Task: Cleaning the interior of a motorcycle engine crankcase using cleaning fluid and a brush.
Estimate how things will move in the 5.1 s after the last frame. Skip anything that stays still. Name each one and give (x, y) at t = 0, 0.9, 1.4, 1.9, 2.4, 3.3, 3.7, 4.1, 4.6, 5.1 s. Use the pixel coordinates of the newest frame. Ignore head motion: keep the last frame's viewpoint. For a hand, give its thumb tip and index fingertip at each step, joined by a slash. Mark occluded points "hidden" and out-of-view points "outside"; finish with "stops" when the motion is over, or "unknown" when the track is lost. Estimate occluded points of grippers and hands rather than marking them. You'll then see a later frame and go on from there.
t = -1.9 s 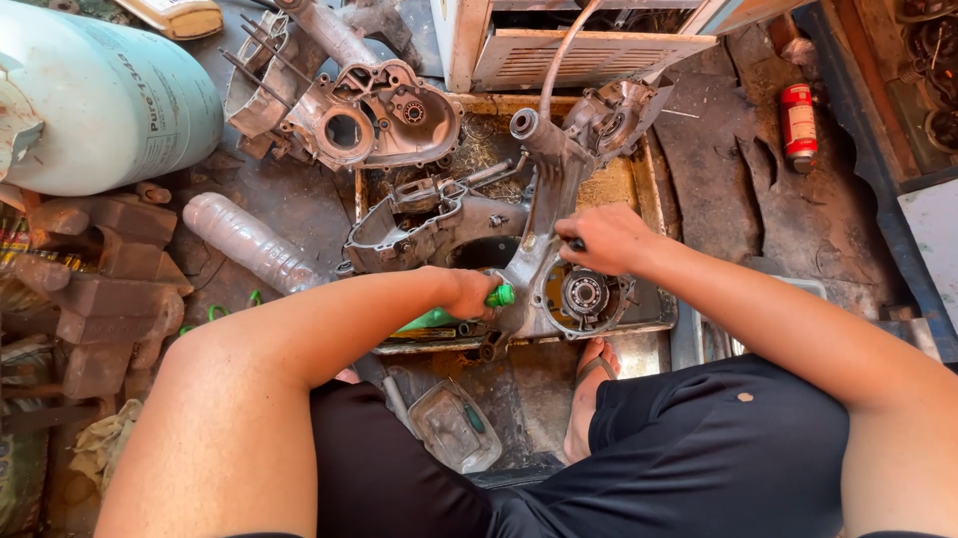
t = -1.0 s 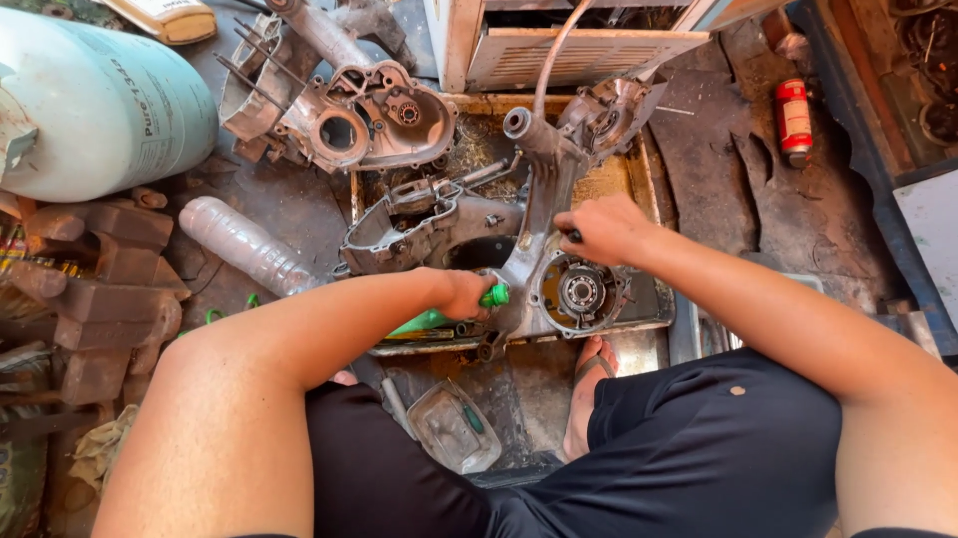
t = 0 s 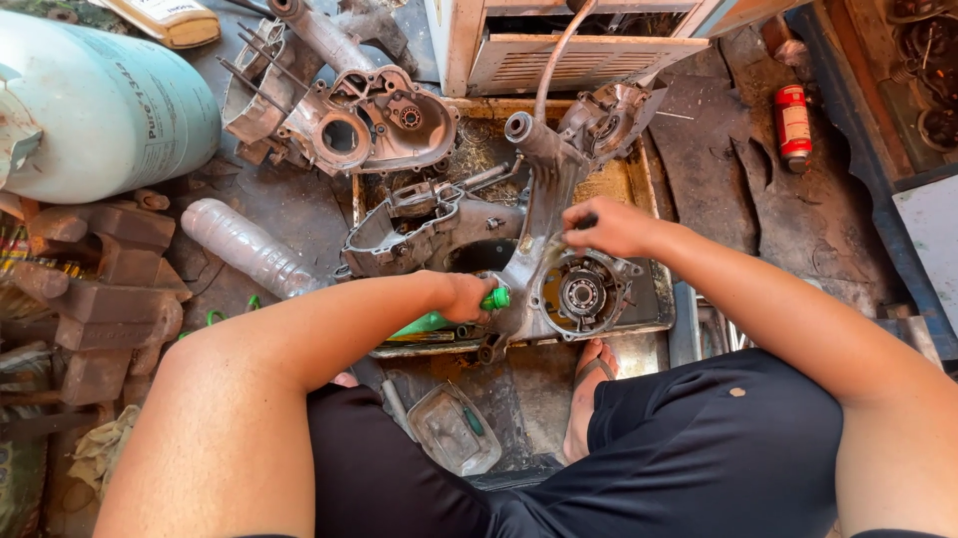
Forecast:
green plastic bottle with green cap: (442, 315) (501, 237) (500, 273) (500, 282) (494, 284) stops
paintbrush with dark-tipped handle: (566, 239) (599, 186) (601, 191) (599, 193) (589, 193) (579, 207) (582, 199) stops
left hand: (488, 321)/(493, 291) (526, 251)/(525, 242) (560, 274)/(540, 272) (562, 288)/(533, 281) (556, 292)/(530, 282) (555, 299)/(528, 291) stops
right hand: (569, 243)/(567, 248) (610, 181)/(600, 178) (598, 187)/(592, 187) (600, 188)/(595, 192) (593, 199)/(588, 198) (567, 203)/(576, 207) (576, 197)/(586, 203) (579, 192)/(587, 199) (573, 195)/(577, 201) (579, 184)/(594, 200)

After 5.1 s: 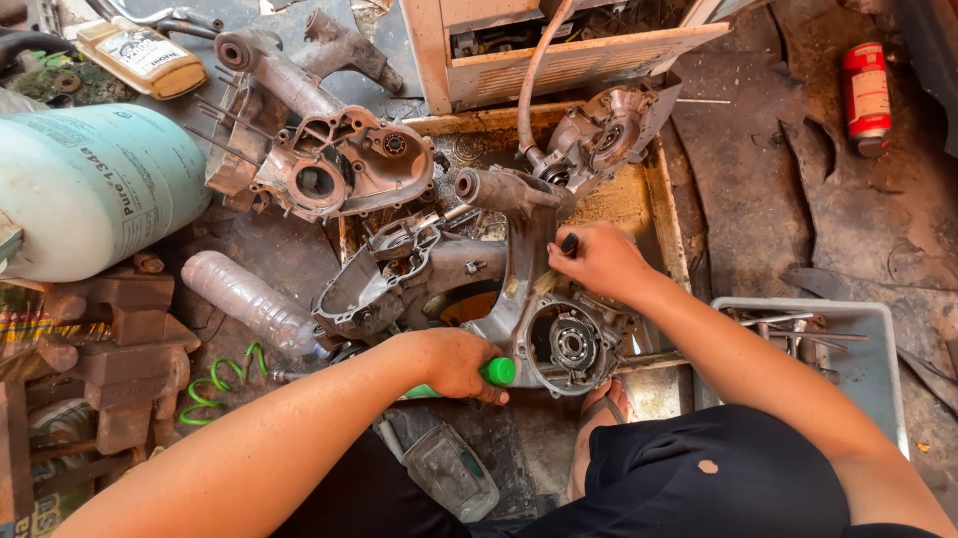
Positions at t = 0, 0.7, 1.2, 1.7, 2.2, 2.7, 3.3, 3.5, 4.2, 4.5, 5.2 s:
green plastic bottle with green cap: (448, 383) (451, 381) (449, 386) (372, 397) (353, 440) (353, 432) (352, 428) (357, 423) stops
paintbrush with dark-tipped handle: (558, 259) (567, 263) (539, 304) (499, 336) (507, 331) (504, 314) (508, 339) (494, 356) (484, 408) (488, 351) (507, 317)
left hand: (509, 402)/(490, 377) (512, 401)/(495, 374) (505, 407)/(492, 379) (425, 436)/(420, 413) (405, 440)/(397, 417) (411, 443)/(401, 415) (409, 440)/(398, 410) (413, 437)/(404, 407) stops
right hand: (549, 247)/(568, 265) (554, 264)/(574, 275) (524, 307)/(528, 307) (492, 358)/(503, 352) (508, 344)/(513, 340) (506, 326)/(512, 316) (504, 350)/(508, 344) (490, 372)/(501, 364) (503, 426)/(503, 413) (483, 367)/(491, 355) (498, 327)/(505, 321)

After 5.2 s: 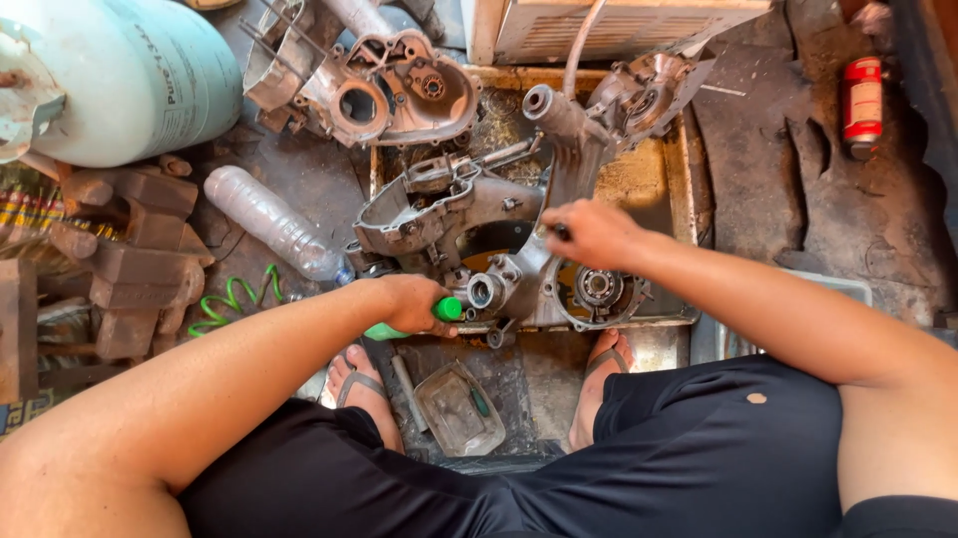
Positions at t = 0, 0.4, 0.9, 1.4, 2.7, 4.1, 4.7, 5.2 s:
paintbrush with dark-tipped handle: (554, 233) (554, 242) (558, 246) (548, 264) (559, 230) (553, 229) (546, 276) (538, 271)
right hand: (545, 241)/(550, 238) (543, 264)/(540, 261) (551, 260)/(554, 262) (543, 278)/(547, 274) (554, 237)/(564, 234) (555, 242)/(563, 241) (541, 288)/(544, 287) (532, 288)/(545, 280)

